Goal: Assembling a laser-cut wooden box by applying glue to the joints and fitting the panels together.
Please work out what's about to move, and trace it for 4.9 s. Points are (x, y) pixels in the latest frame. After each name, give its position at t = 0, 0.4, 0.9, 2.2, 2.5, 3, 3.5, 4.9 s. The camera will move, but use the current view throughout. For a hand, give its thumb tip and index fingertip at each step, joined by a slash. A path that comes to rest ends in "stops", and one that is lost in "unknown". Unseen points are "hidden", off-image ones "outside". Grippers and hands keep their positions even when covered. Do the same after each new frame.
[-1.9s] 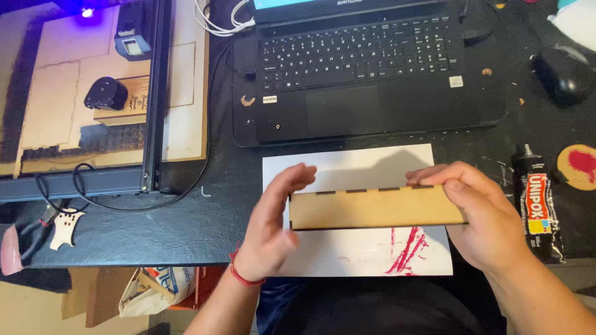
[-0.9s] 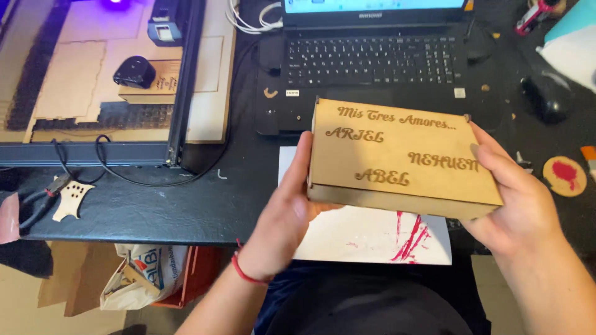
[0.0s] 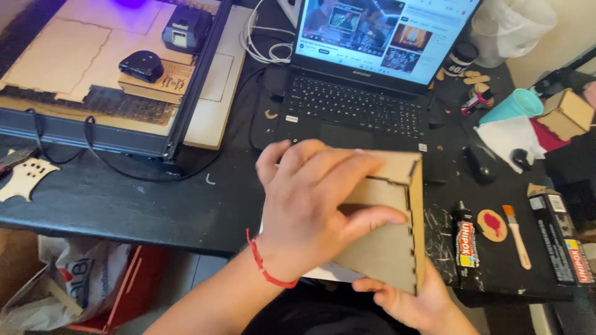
engraved wooden box with hinged lid: (380, 221) (377, 208) (387, 303) outside outside outside outside outside
left hand: (404, 218)/(373, 165) (354, 175)/(320, 151) (316, 258)/(320, 216) outside outside outside outside outside
right hand: (411, 245)/(367, 245) (476, 276)/(392, 244) (456, 299)/(429, 273) outside outside outside outside outside

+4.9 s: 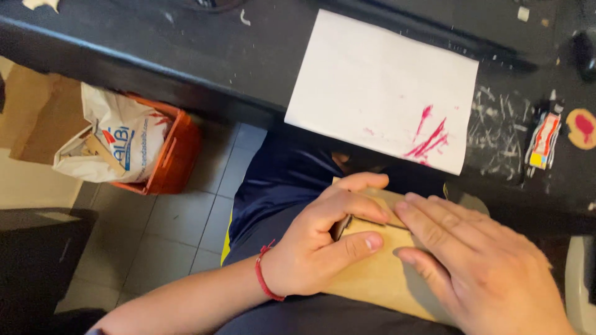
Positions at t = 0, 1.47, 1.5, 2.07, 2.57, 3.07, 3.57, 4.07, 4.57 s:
engraved wooden box with hinged lid: (391, 256) (396, 245) (397, 245) (398, 243) (430, 227) (420, 231) (425, 227) (460, 247) (515, 89)
left hand: (376, 237)/(383, 217) (350, 212)/(355, 154) (350, 211)/(355, 155) (341, 208)/(353, 162) (346, 248)/(351, 170) (351, 275)/(362, 247) (344, 271)/(353, 243) (370, 237)/(360, 163) (392, 126)/(382, 35)

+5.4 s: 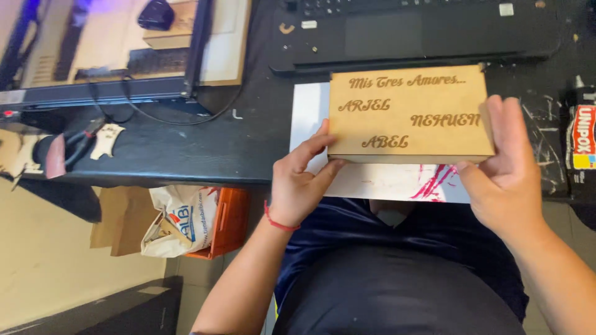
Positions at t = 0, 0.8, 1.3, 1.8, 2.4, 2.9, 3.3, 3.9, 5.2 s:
engraved wooden box with hinged lid: (410, 114) (406, 109) (405, 107) (409, 104) (405, 102) (407, 116) (410, 115) (418, 85) (405, 123)
left hand: (340, 163)/(333, 138) (372, 167)/(347, 126) (382, 153)/(360, 110) (364, 120)/(327, 92) (366, 104)/(334, 91) (371, 158)/(363, 114) (374, 148)/(360, 117) outside (332, 165)/(328, 152)
right hand: (462, 164)/(508, 105) (451, 140)/(445, 104) (402, 93)/(390, 72) (498, 111)/(504, 100) (462, 135)/(480, 101) (448, 170)/(482, 106) (455, 177)/(506, 110) (455, 176)/(512, 102) (475, 173)/(481, 140)

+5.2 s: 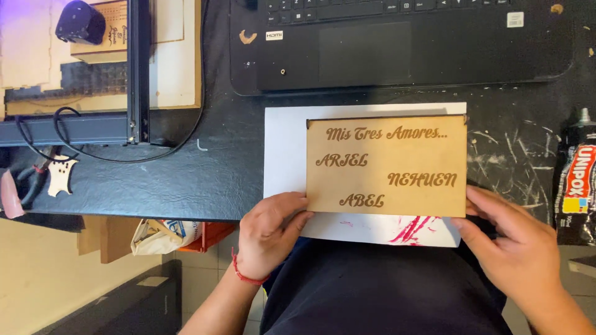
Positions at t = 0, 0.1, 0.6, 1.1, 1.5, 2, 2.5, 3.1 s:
engraved wooden box with hinged lid: (386, 166) (384, 166) (381, 156) (387, 154) (386, 160) (388, 157) (388, 128) (384, 156)
left hand: (308, 213)/(304, 202) (306, 211)/(302, 201) (307, 200)/(303, 165) (313, 198)/(306, 167) (321, 213)/(311, 181) (309, 154)/(294, 145) (296, 28)/(303, 13) (307, 200)/(308, 191)
right hand: (458, 221)/(467, 187) (455, 221)/(464, 190) (451, 214)/(455, 173) (453, 211)/(466, 175) (453, 212)/(462, 176) (445, 214)/(458, 188) (449, 212)/(475, 174) (451, 209)/(462, 181)

